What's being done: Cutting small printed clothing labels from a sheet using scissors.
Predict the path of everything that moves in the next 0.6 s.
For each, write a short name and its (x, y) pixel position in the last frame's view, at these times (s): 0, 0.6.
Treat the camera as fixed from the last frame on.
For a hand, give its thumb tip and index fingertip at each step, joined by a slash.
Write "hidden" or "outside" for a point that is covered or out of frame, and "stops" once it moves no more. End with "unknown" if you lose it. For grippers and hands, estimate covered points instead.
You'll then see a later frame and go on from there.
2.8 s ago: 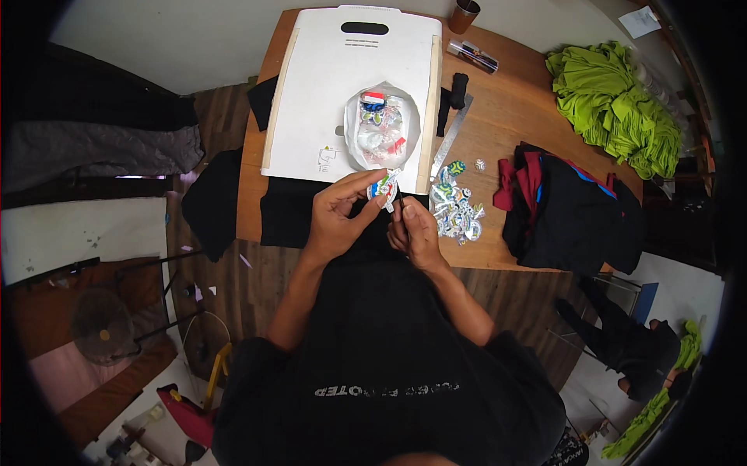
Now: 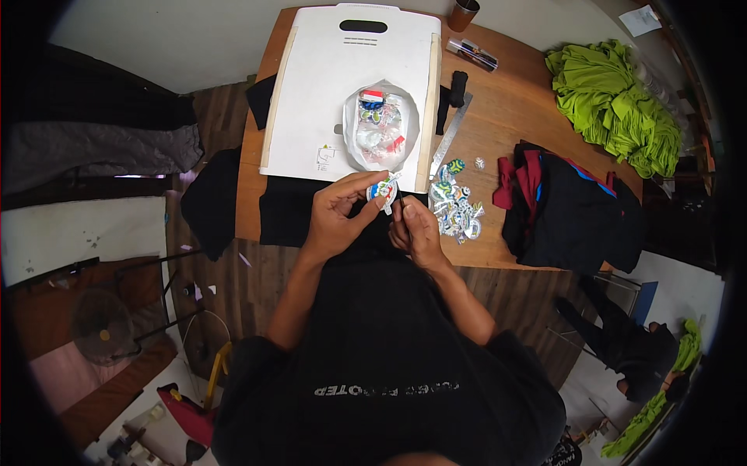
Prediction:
small black scissors: (402, 205) (420, 202)
right hand: (407, 200)/(393, 217) (424, 188)/(403, 193)

